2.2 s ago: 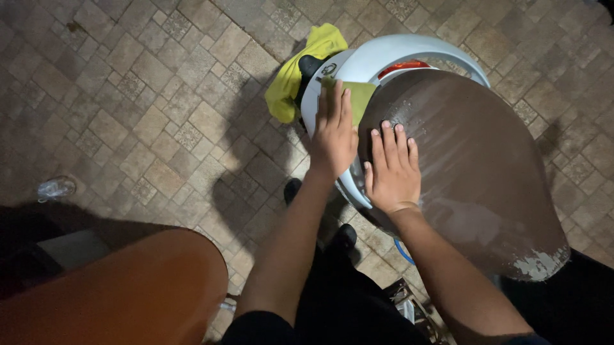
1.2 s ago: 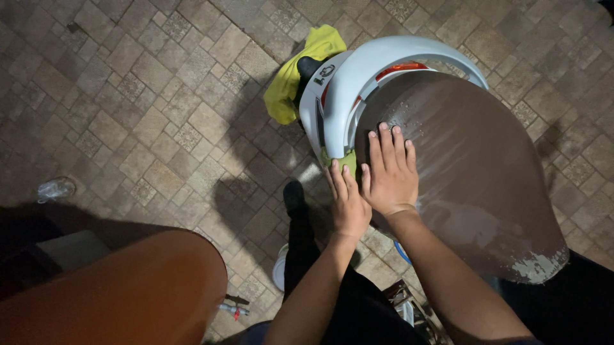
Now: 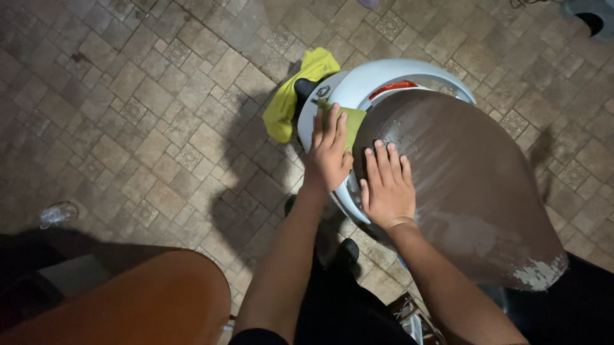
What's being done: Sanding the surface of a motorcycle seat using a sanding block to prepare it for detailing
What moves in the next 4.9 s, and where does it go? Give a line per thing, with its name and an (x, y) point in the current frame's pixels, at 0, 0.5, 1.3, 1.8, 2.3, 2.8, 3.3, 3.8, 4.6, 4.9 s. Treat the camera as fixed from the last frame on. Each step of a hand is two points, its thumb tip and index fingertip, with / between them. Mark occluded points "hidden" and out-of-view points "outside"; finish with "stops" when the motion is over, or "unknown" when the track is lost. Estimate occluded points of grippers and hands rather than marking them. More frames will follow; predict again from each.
green sanding pad: (343, 120) (339, 129) (339, 188) (341, 187) (336, 145) (340, 118) (338, 146) (339, 202) (340, 201) (335, 181)
left hand: (347, 146)/(346, 112) (346, 154)/(337, 122) (358, 211)/(343, 190) (358, 211)/(341, 189) (342, 169)/(339, 139) (345, 146)/(344, 113) (346, 170)/(339, 141) (357, 222)/(340, 204) (359, 226)/(341, 204) (347, 203)/(332, 177)
right hand: (362, 179)/(367, 150) (360, 180)/(364, 150) (358, 180)/(363, 150) (358, 178)/(362, 148) (360, 176)/(364, 146) (360, 177)/(364, 147) (361, 186)/(366, 156) (355, 188)/(361, 159) stops

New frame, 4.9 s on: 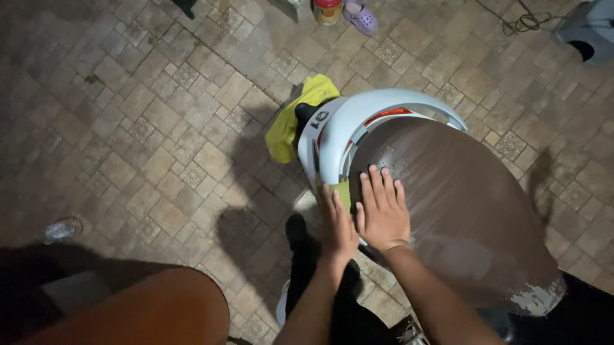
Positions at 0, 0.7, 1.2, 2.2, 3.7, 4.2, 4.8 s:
green sanding pad: (338, 195) (342, 144) (339, 156) (340, 217) (338, 139) (334, 155) (340, 215)
left hand: (350, 216)/(334, 190) (346, 171)/(345, 136) (346, 181)/(338, 150) (355, 237)/(337, 221) (343, 163)/(338, 128) (341, 181)/(332, 150) (356, 236)/(338, 219)

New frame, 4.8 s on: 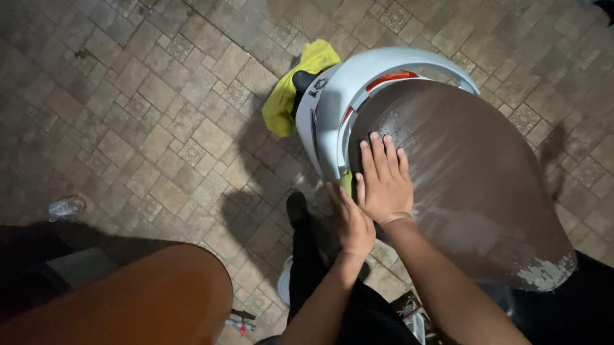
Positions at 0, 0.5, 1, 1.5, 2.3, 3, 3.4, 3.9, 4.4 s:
green sanding pad: (343, 184) (342, 185) (336, 164) (338, 105) (334, 117) (336, 183) (338, 185) (334, 169) (333, 115)
left hand: (358, 205)/(341, 188) (357, 206)/(339, 189) (349, 183)/(335, 161) (344, 131)/(342, 94) (341, 142)/(334, 110) (357, 209)/(338, 184) (354, 210)/(338, 188) (346, 191)/(333, 169) (338, 137)/(335, 104)

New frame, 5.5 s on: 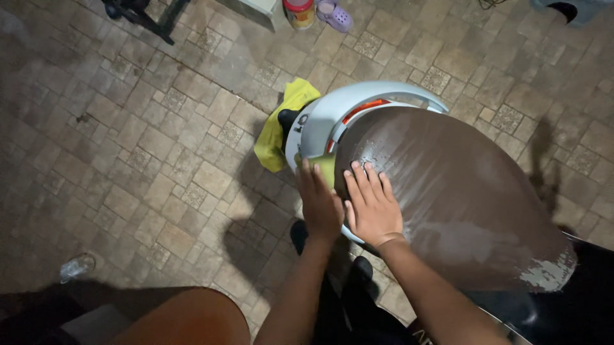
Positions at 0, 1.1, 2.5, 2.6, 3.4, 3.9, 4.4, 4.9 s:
green sanding pad: (321, 170) (332, 209) (327, 139) (326, 139) (319, 172) (330, 213) (328, 212) (323, 188)
left hand: (333, 193)/(316, 166) (348, 227)/(330, 211) (334, 165)/(331, 129) (334, 165)/(331, 129) (334, 194)/(314, 169) (348, 232)/(328, 216) (344, 231)/(326, 214) (340, 207)/(322, 185)

